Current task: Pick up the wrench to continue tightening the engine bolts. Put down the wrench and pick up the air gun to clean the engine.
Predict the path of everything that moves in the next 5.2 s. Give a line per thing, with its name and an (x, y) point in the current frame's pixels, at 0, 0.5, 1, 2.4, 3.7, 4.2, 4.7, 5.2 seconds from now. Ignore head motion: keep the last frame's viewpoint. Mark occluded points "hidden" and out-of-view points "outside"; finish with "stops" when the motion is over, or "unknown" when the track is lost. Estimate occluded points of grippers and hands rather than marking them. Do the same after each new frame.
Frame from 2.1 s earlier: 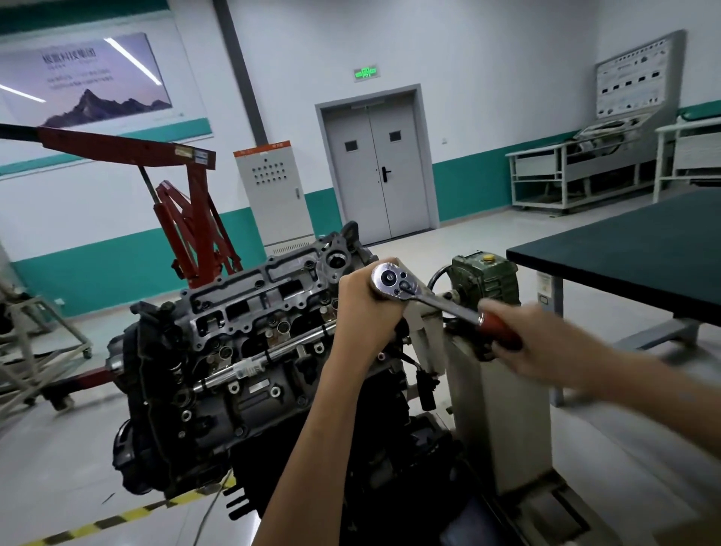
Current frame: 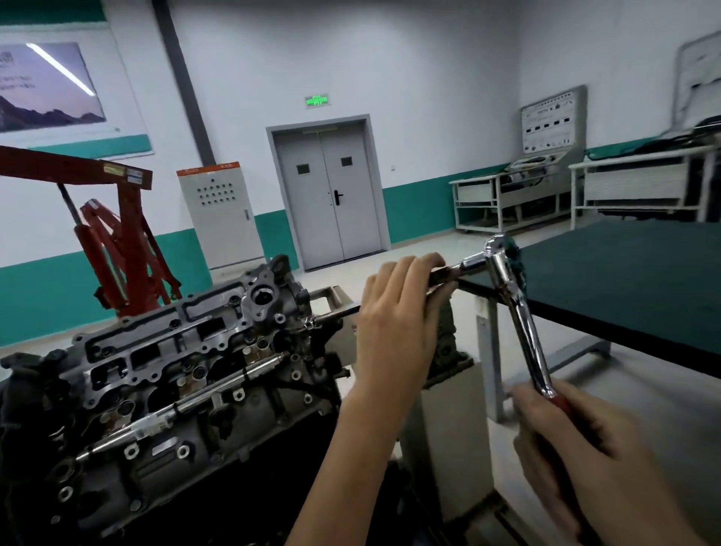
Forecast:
red-handled ratchet wrench with extension: (509, 288) hidden hidden outside hidden hidden hidden hidden
flexible metal pickup tool with black handle: hidden outside outside hidden hidden (375, 145) (452, 220) (427, 320)

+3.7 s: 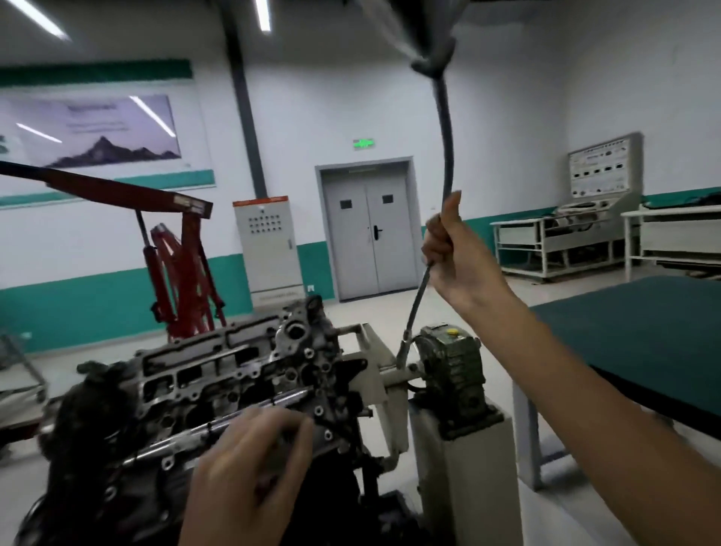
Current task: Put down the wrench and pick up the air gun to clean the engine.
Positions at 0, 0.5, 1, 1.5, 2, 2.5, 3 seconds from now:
flexible metal pickup tool with black handle: hidden (399, 211) (463, 286) (438, 375) (419, 391) (462, 354) (484, 310)

